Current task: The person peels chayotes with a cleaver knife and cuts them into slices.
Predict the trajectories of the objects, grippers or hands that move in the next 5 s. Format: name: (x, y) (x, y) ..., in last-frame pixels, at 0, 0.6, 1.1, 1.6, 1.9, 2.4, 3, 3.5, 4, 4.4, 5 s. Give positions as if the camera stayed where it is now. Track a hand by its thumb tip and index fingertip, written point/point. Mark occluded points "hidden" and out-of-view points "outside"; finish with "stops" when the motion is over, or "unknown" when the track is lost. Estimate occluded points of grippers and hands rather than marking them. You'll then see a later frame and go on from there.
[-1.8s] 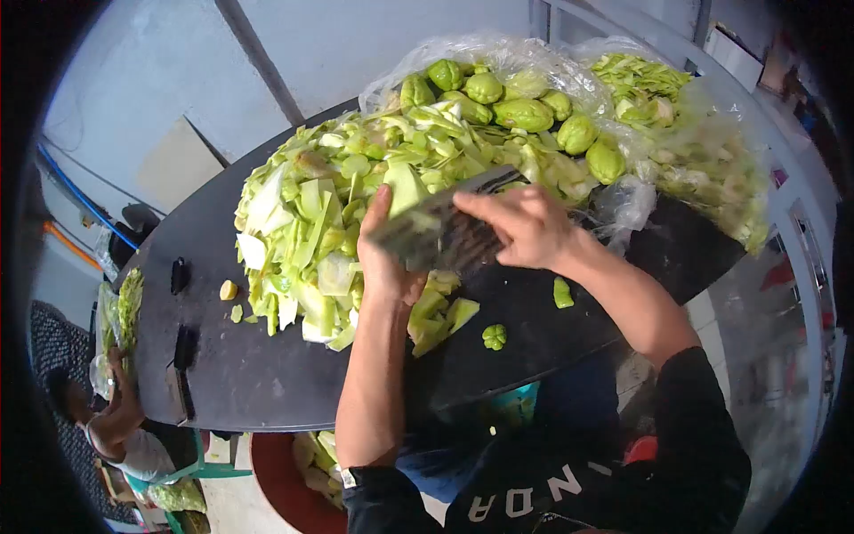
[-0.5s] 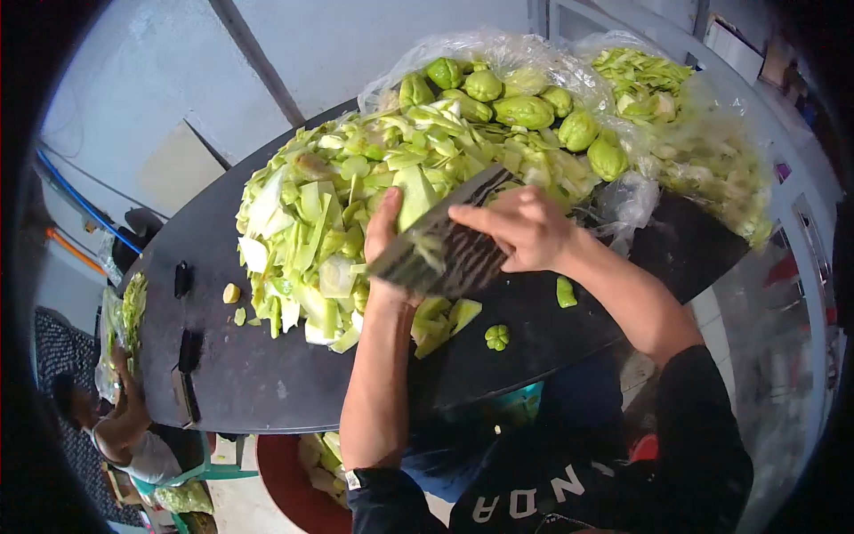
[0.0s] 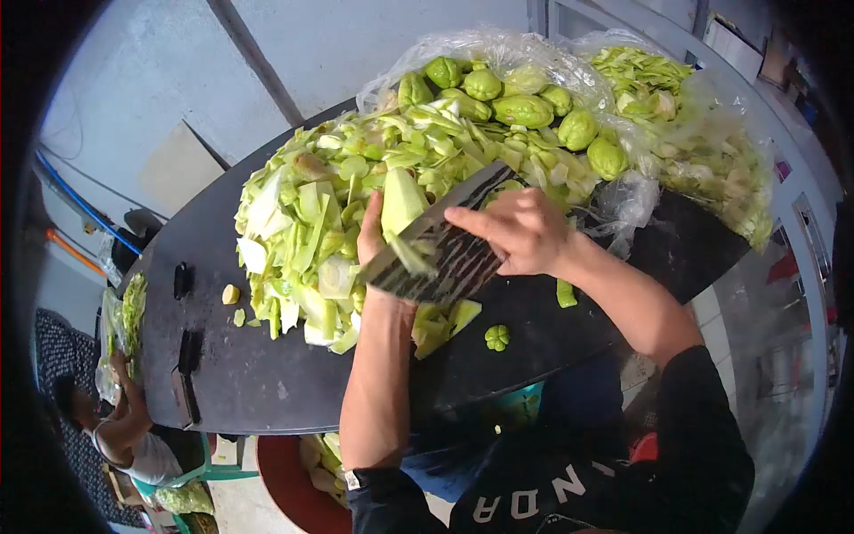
cleaver with striped blade: (443, 243) (459, 207) (455, 193) (462, 184) (441, 245) (451, 202) (473, 169) (505, 151) (484, 125) (459, 171) (445, 211)
peeled chayote: (403, 207) (405, 223) (412, 228) (402, 214) (386, 216) (390, 218) (383, 185) (379, 129) (373, 170) (396, 187) (393, 210)
left hand: (373, 194)/(411, 179) (373, 196)/(407, 175) (378, 194)/(413, 184) (369, 201)/(400, 187) (354, 213)/(390, 191) (358, 211)/(383, 182) (462, 173)/(350, 158) (435, 113)/(335, 114) (341, 143)/(361, 143) (352, 173)/(369, 161) (343, 191)/(367, 173)
right hand: (481, 248)/(447, 209) (495, 217)/(467, 182) (493, 209)/(473, 172) (502, 202)/(476, 163) (474, 248)/(443, 217) (490, 217)/(463, 182) (501, 187)/(483, 153) (523, 176)/(510, 144) (500, 167)/(508, 154) (474, 209)/(479, 203) (463, 238)/(466, 228)

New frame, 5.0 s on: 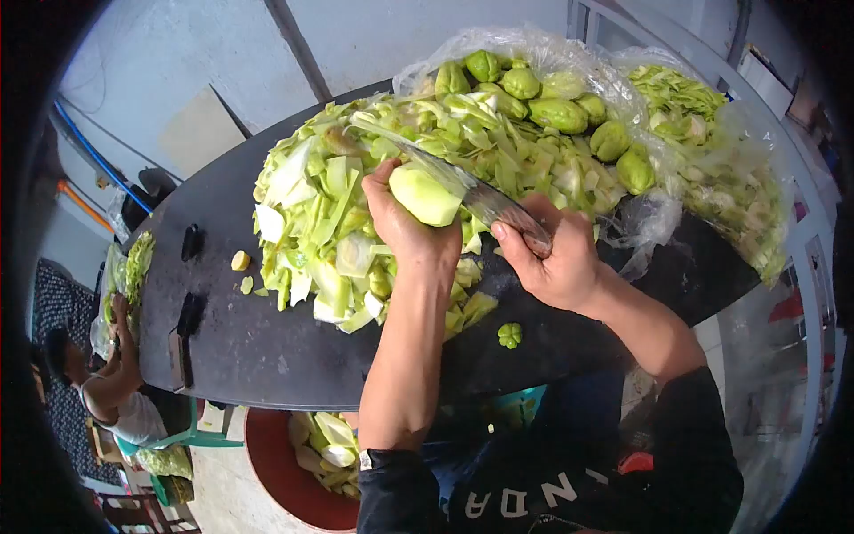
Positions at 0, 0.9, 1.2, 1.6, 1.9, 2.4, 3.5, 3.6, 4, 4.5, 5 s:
cleaver with striped blade: (483, 200) (499, 168) (489, 169) (487, 170) (491, 155) (474, 152) (538, 180) (550, 164) (570, 127) (531, 201) (452, 246)
peeled chayote: (426, 194) (458, 202) (461, 209) (472, 208) (485, 203) (493, 194) (453, 185) (462, 183) (449, 179) (430, 192) (434, 188)
peeled chayote half: hidden hidden hidden hidden hidden hidden (539, 142) (524, 163) (549, 303) stops
left hand: (377, 168)/(403, 152) (413, 173)/(436, 173) (410, 174)/(436, 175) (415, 178)/(438, 175) (398, 157)/(446, 140) (410, 154)/(480, 151) (444, 177)/(421, 158) (456, 181)/(434, 157) (411, 167)/(439, 155) (393, 175)/(408, 159) (407, 176)/(411, 158)
right hand: (497, 229)/(501, 220) (502, 220)/(511, 226) (497, 231)/(497, 208) (472, 249)/(477, 202) (496, 248)/(500, 214) (482, 238)/(491, 221) (532, 161)/(549, 170) (537, 160)/(552, 167) (567, 128)/(579, 149) (519, 203)/(530, 202) (507, 238)/(508, 233)

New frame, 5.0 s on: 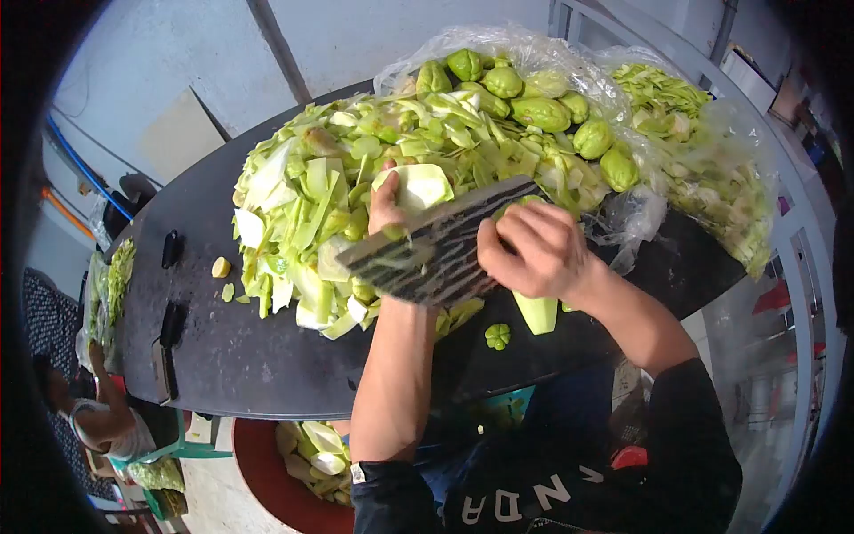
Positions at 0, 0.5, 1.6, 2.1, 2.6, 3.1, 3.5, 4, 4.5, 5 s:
cleaver with striped blade: (438, 247) (440, 237) (495, 162) (492, 170) (504, 153) (502, 152) (500, 155) (510, 138) (420, 259) (424, 244)
peeled chayote: (416, 188) (413, 187) (430, 185) (422, 178) (461, 186) (459, 187) (459, 189) (413, 187) (378, 203) (396, 200)
left hand: (390, 177)/(393, 158) (388, 180)/(375, 183) (380, 173)/(413, 152) (375, 148)/(407, 117) (428, 155)/(455, 139) (419, 155)/(447, 146) (420, 159)/(445, 144) (354, 169)/(394, 144) (303, 212)/(355, 168) (359, 203)/(389, 175)
right hand: (494, 238)/(495, 233) (493, 232)/(495, 230) (509, 186)/(527, 205) (507, 185)/(529, 205) (516, 167)/(533, 189) (511, 169)/(534, 197) (509, 172)/(530, 197) (521, 180)/(536, 186) (477, 270)/(479, 262) (476, 262)/(478, 252)

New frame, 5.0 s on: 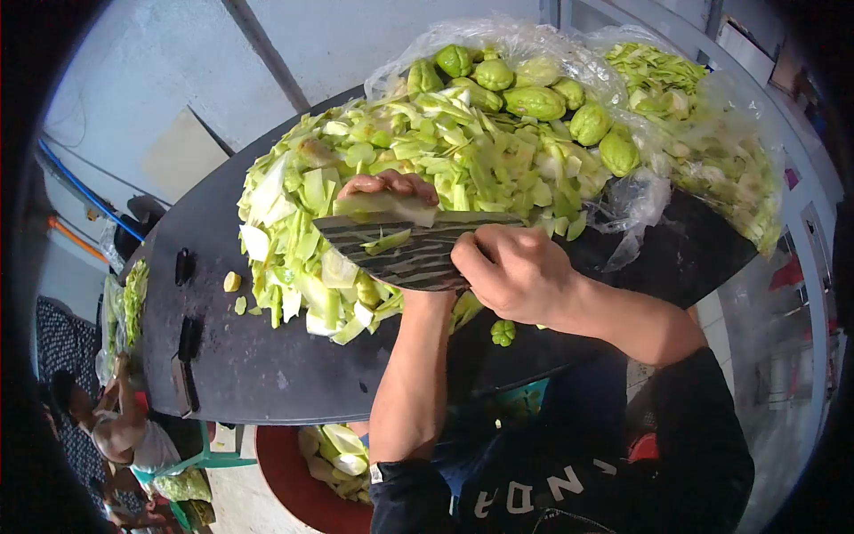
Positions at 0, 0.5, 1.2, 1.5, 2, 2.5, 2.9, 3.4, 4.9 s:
cleaver with striped blade: (416, 248) (435, 190) (496, 142) (515, 121) (515, 118) (535, 110) (541, 107) (548, 108) (460, 190)
peeled chayote: (384, 208) (401, 187) (440, 209) (328, 226) hidden hidden hidden hidden hidden
peeled chayote half: (540, 295) (540, 295) (540, 295) (540, 295) (540, 295) (554, 295) (551, 290) (514, 227) (429, 229)
left hand: (348, 215)/(375, 184) (399, 183)/(395, 147) (417, 182)/(432, 165) (301, 231)/(313, 205) (273, 463)/(273, 456) (526, 308)/(575, 283) (525, 314)/(562, 266) (514, 268)/(528, 203) (378, 188)/(430, 168)
right hand: (470, 263)/(470, 253) (476, 228)/(476, 213) (512, 164)/(520, 164) (532, 147)/(537, 148) (532, 144)/(537, 144) (550, 134)/(558, 136) (555, 129)/(560, 131) (556, 126)/(561, 132) (474, 207)/(504, 227)

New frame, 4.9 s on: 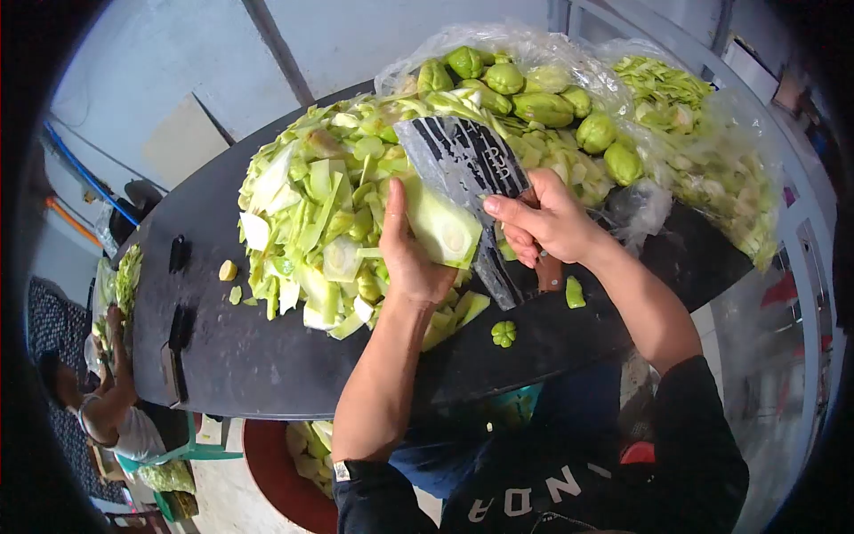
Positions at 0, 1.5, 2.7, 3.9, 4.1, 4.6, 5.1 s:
cleaver with striped blade: (474, 187) (489, 152) (423, 228) (512, 127) (545, 109) (565, 103) (720, 104)
peeled chayote half: (440, 224) (390, 213) (410, 211) (371, 224) (241, 352) hidden hidden
left hand: (392, 180)/(443, 164) (328, 204)/(374, 179) (359, 203)/(384, 173) (333, 203)/(371, 187) (203, 369)/(216, 307) (265, 471)/(267, 464) (594, 204)/(594, 181)
right hand: (487, 205)/(514, 227) (505, 191)/(520, 204) (462, 257)/(465, 241) (533, 160)/(547, 164) (566, 142)/(575, 147) (578, 125)/(589, 133) (714, 107)/(716, 117)

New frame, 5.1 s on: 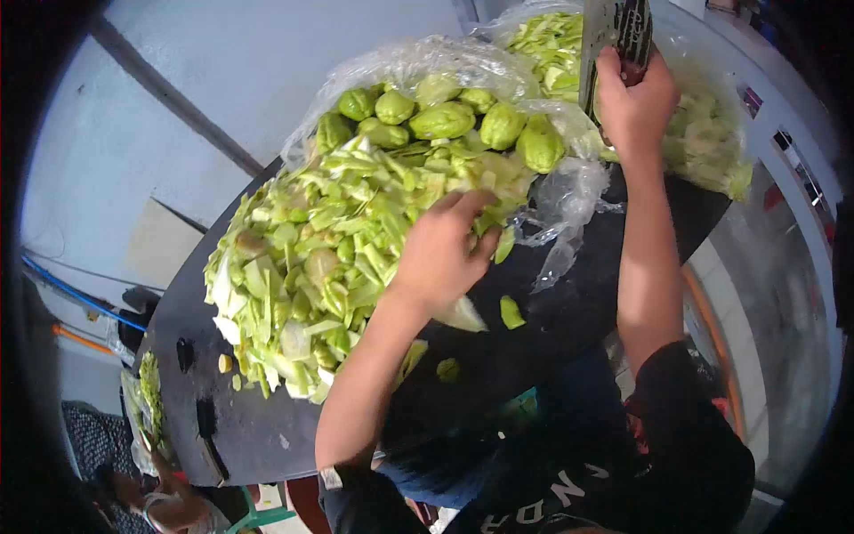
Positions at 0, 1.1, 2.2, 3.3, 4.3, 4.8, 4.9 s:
cleaver with striped blade: (614, 40) (346, 301) (357, 225) (328, 282) (347, 249) (342, 328) (342, 333)
whole green chayote: (540, 146) (349, 230) (305, 288) (307, 292) (283, 283) (312, 279) (307, 286)
left hand: (490, 225)/(485, 199) (356, 267)/(344, 239) (293, 280)/(298, 256) (311, 292)/(284, 268) (237, 302)/(258, 263) (266, 295)/(296, 259) (262, 294)/(294, 260)
right hand: (605, 48)/(615, 58) (411, 286)/(415, 283) (407, 237)/(409, 228) (383, 272)/(384, 277) (400, 261)/(395, 249) (385, 309)/(379, 307) (385, 309)/(374, 307)

